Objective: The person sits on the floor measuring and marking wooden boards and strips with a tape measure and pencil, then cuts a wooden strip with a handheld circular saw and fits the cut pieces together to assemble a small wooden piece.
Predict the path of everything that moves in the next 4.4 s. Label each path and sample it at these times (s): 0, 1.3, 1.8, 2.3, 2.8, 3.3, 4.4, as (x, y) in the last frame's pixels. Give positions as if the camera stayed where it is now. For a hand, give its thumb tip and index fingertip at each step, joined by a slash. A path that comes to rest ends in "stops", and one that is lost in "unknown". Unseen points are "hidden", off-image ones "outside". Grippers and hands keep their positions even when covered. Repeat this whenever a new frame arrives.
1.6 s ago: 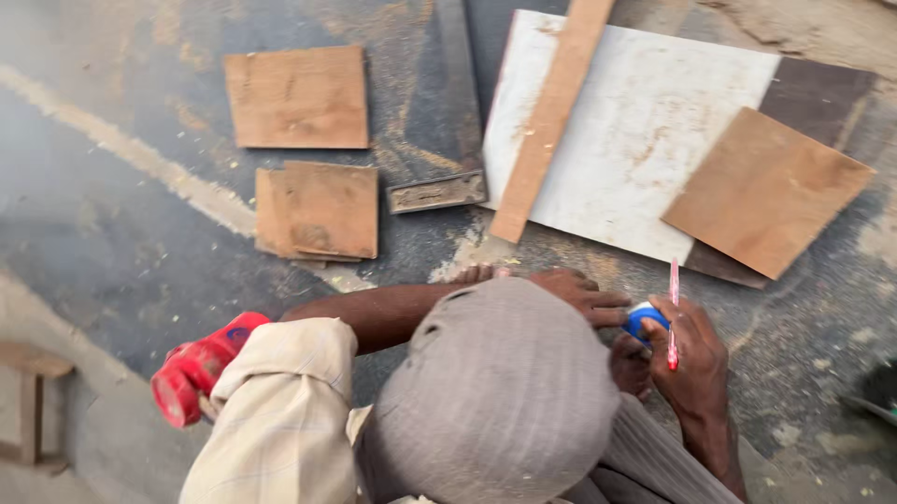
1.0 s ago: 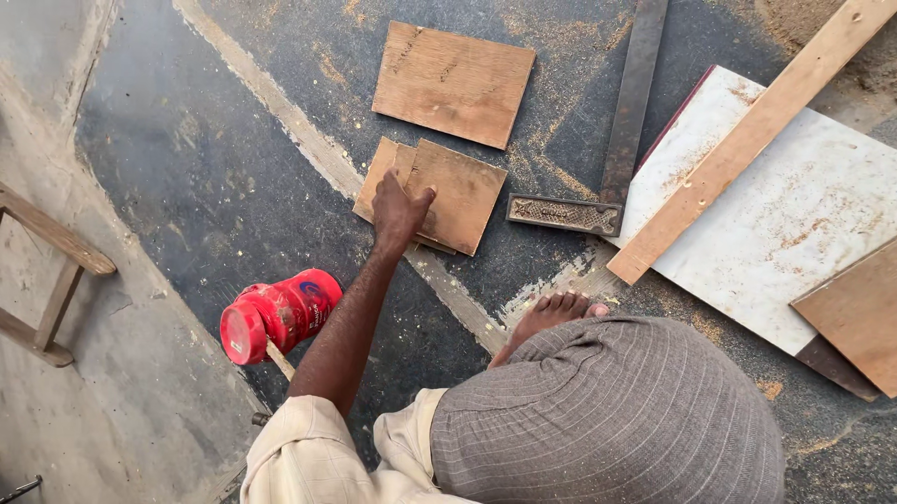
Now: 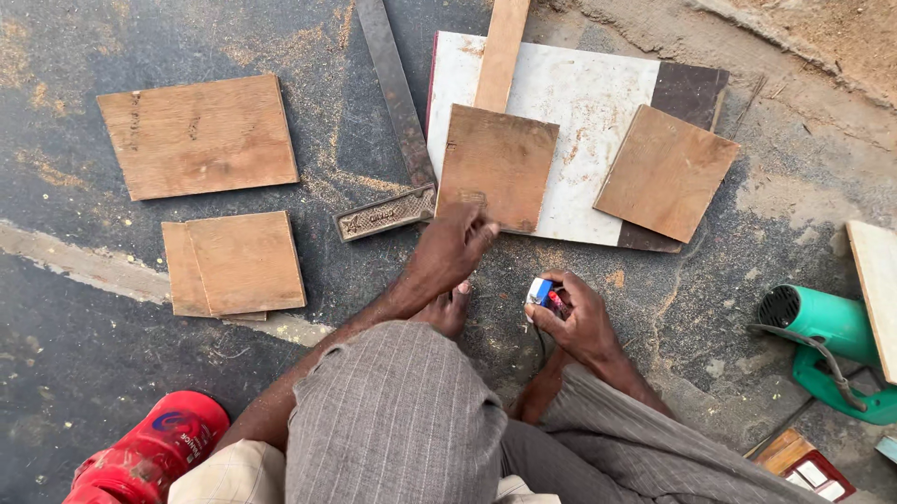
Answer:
blue and white tape measure: (541, 293) (586, 243) (588, 238) (589, 236) (615, 165) (615, 158) (754, 269)
red pen: (555, 300) (592, 245) (592, 239) (595, 236) (623, 160) (620, 153) (763, 265)
left hand: (490, 223)/(486, 223) (444, 225)/(427, 194) (449, 223)/(439, 199) (449, 218)/(438, 198) (451, 221)/(443, 201) (451, 217)/(442, 200) (587, 242)/(599, 214)
right hand: (524, 314)/(542, 278) (577, 242)/(581, 234) (579, 236)/(585, 228) (579, 235)/(582, 228) (609, 165)/(611, 160) (609, 157)/(616, 151) (731, 264)/(735, 257)

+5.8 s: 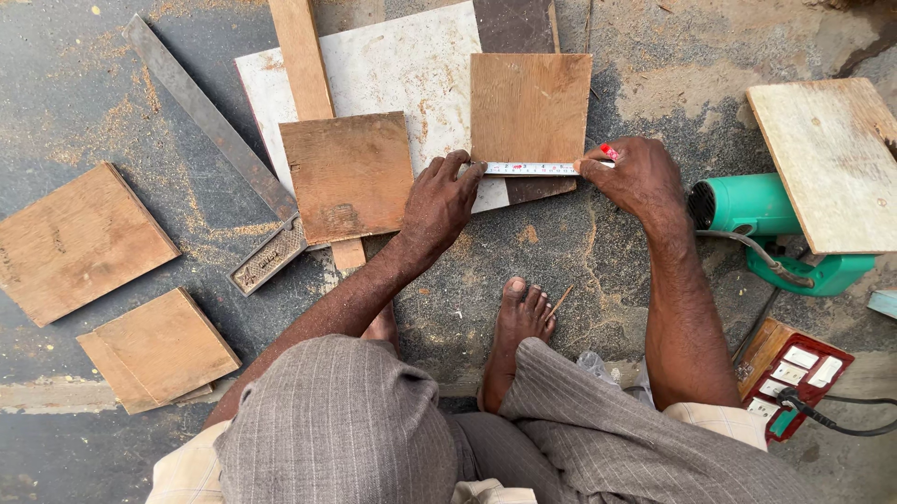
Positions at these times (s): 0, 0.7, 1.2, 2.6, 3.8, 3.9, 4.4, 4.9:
blue and white tape measure: (594, 168) (596, 168) (595, 168) (624, 168) (635, 63) (635, 63) (648, 59) (596, 305)
red pen: (608, 153) (610, 151) (612, 151) (636, 151) (647, 39) (647, 40) (680, 43) (633, 262)
left hand: (472, 187)/(480, 165) (474, 188)/(479, 164) (475, 178)/(477, 164) (500, 180)/(499, 154) (533, 154)/(534, 119) (533, 154)/(535, 119) (533, 153)/(536, 118) (420, 132)/(410, 96)
right hand: (580, 169)/(589, 161) (584, 168)/(590, 160) (582, 169)/(590, 162) (611, 167)/(617, 160) (613, 64)/(632, 59) (613, 63)/(631, 58) (626, 66)/(638, 63) (610, 241)/(617, 231)

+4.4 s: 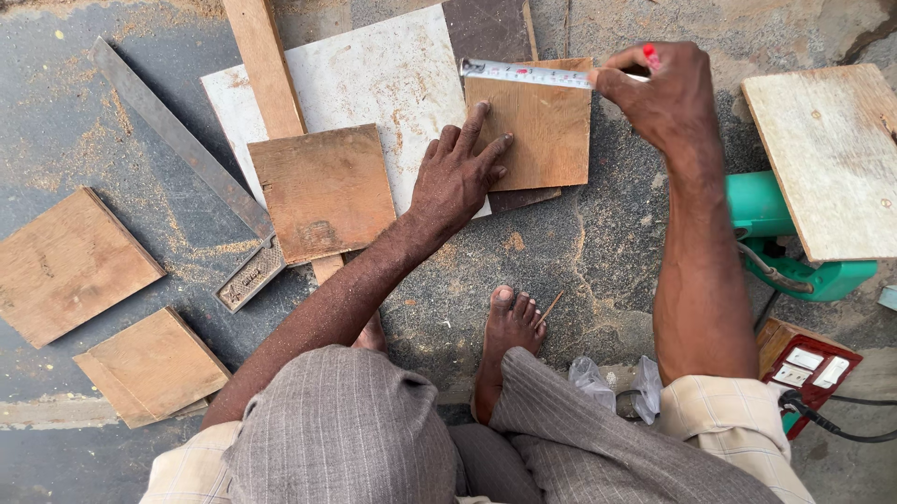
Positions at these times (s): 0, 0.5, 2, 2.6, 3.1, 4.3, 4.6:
dark-stained square plywood board: (322, 193) (322, 193) (365, 194) (374, 205) stops
reddish-brown plywood board: (528, 125) (528, 125) (535, 164) (532, 153) (543, 149) (565, 140) (565, 140)
long wooden strip: (278, 105) (278, 105) (278, 105) (262, 94) (484, 114) (507, 106) (512, 105)
blue and white tape measure: (614, 80) (566, 323) (569, 328) (567, 324) (565, 320) (574, 314) (574, 314)
red pen: (652, 59) (606, 280) (592, 234) (588, 230) (595, 228) (522, 240) (526, 238)
left hand: (502, 176)/(504, 139) (380, 161)/(367, 124) (321, 155)/(314, 174) (295, 113)/(249, 88) (516, 140)/(458, 96) (522, 117)/(481, 84) (506, 113)/(487, 84)
right hand: (594, 85)/(609, 79) (587, 264)/(596, 251) (581, 205)/(579, 199) (580, 197)/(577, 186) (589, 192)/(591, 182) (505, 242)/(542, 208) (508, 240)/(544, 206)

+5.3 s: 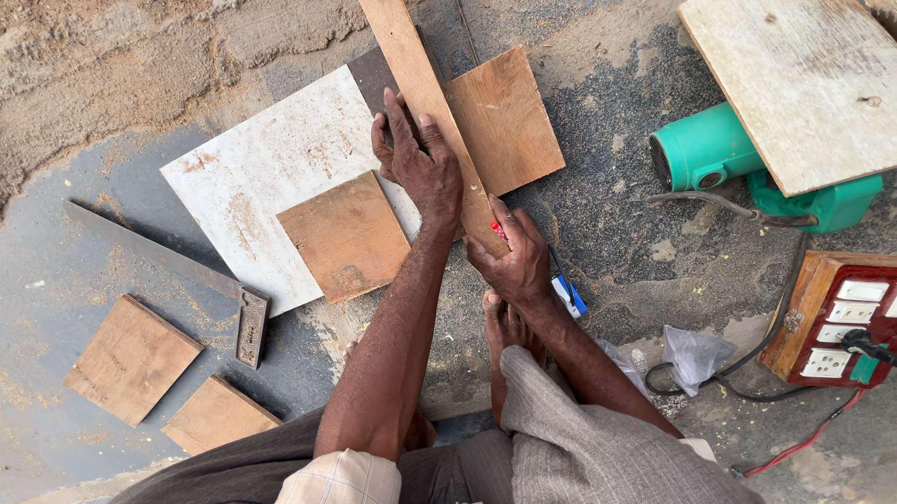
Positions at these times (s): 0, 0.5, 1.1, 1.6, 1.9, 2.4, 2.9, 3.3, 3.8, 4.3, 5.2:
long wooden strip: (428, 106) (426, 108) (428, 105) (427, 102) (427, 101) (435, 104) (433, 93) (435, 93) (441, 93) (446, 88) (443, 78)
red pen: (499, 230) (504, 226) (504, 223) (504, 222) (504, 222) (589, 340) (620, 291) stops
green circular saw with plywood base: (774, 134) (774, 134) (774, 134) (774, 134) (774, 134) (774, 134) (774, 134) (798, 87) (631, 216) (613, 221) (598, 181)
left hand: (425, 120)/(395, 95) (427, 119)/(397, 94) (429, 117)/(398, 93) (430, 116)/(398, 90) (437, 113)/(412, 82) (445, 101)/(414, 74) (441, 105)/(415, 70) (440, 112)/(412, 77) (442, 106)/(411, 73) (445, 101)/(414, 65) (448, 107)/(418, 70)
right hand: (466, 245)/(495, 196) (466, 247)/(496, 195) (469, 243)/(495, 194) (468, 240)/(497, 192) (467, 240)/(498, 191) (580, 338)/(588, 318) (830, 242)/(780, 239) outside/(894, 116) (644, 282)/(687, 207) (624, 295)/(658, 224) (600, 249)/(637, 175)

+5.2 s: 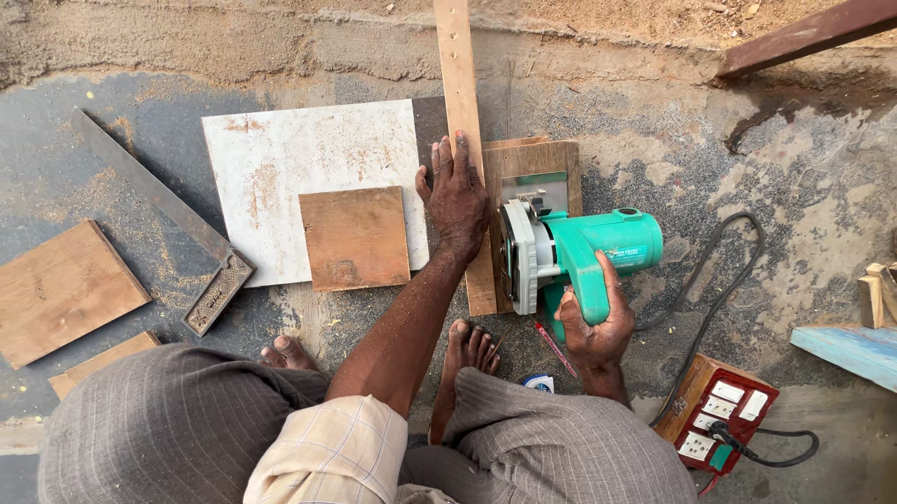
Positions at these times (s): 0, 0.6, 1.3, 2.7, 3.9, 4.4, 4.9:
reddish-brown plywood board: (513, 141) (513, 141) (513, 141) (513, 141) (487, 219) (451, 208) (452, 206)
narrow rectangular plywood piece: hidden hidden (481, 206) (481, 206) (432, 209) stops
long wooden strip: (465, 146) (465, 143) (465, 144) (276, 134) stops
green circular saw with plywood base: (572, 249) (566, 182) (590, 106) (693, 238) stops
left hand: (471, 167)/(458, 134) (471, 171)/(459, 135) (467, 169)/(456, 135) (424, 190)/(424, 157) (437, 186)/(417, 145) (441, 186)/(423, 146) (444, 183)/(425, 143)
right hand: (564, 295)/(598, 253) (561, 217)/(593, 172) (603, 125)/(638, 77) (498, 274)/(529, 260) (494, 216)/(516, 195) (470, 207)/(492, 171) (469, 202)/(492, 167)

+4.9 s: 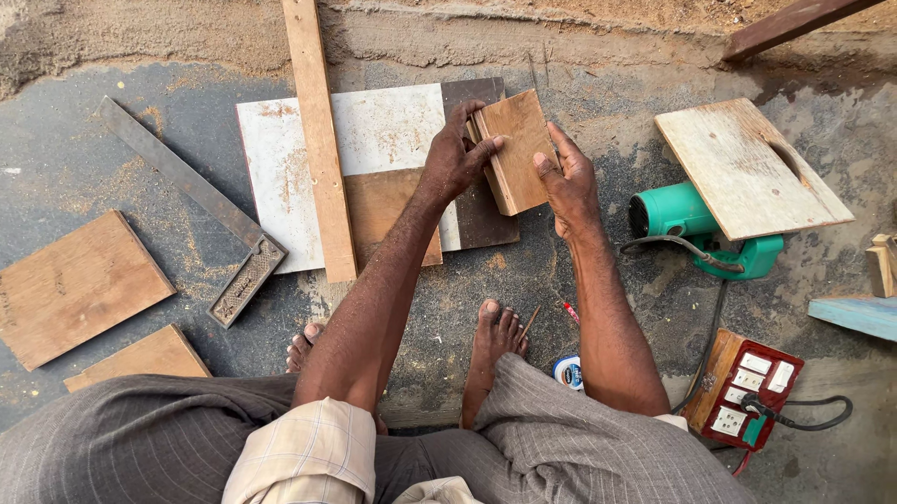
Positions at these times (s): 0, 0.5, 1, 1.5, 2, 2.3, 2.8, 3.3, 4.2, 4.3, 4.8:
reddish-brown plywood board: (521, 151) (523, 153) (524, 152) (521, 155) (522, 155) (520, 154) (520, 153) (520, 159) (572, 173) (571, 178) (567, 181)
narrow rectangular plywood piece: (492, 165) (493, 166) (493, 165) (492, 166) (491, 164) (490, 163) (490, 161) (491, 172) (539, 180) (537, 186) (534, 190)
left hand: (502, 139)/(480, 103) (504, 137)/(484, 105) (507, 137)/(487, 101) (504, 137)/(488, 105) (504, 135)/(488, 103) (502, 133)/(485, 104) (502, 131)/(486, 103) (470, 109)/(464, 100) (531, 139)/(522, 112) (546, 137)/(538, 115) (543, 139)/(540, 142)
right hand: (533, 151)/(548, 122) (509, 234)/(551, 141) (505, 224)/(549, 142) (501, 224)/(544, 149) (498, 222)/(542, 149) (498, 221)/(540, 151) (490, 213)/(542, 149) (508, 221)/(546, 154) (539, 223)/(593, 170) (537, 228)/(588, 176) (535, 231)/(581, 178)

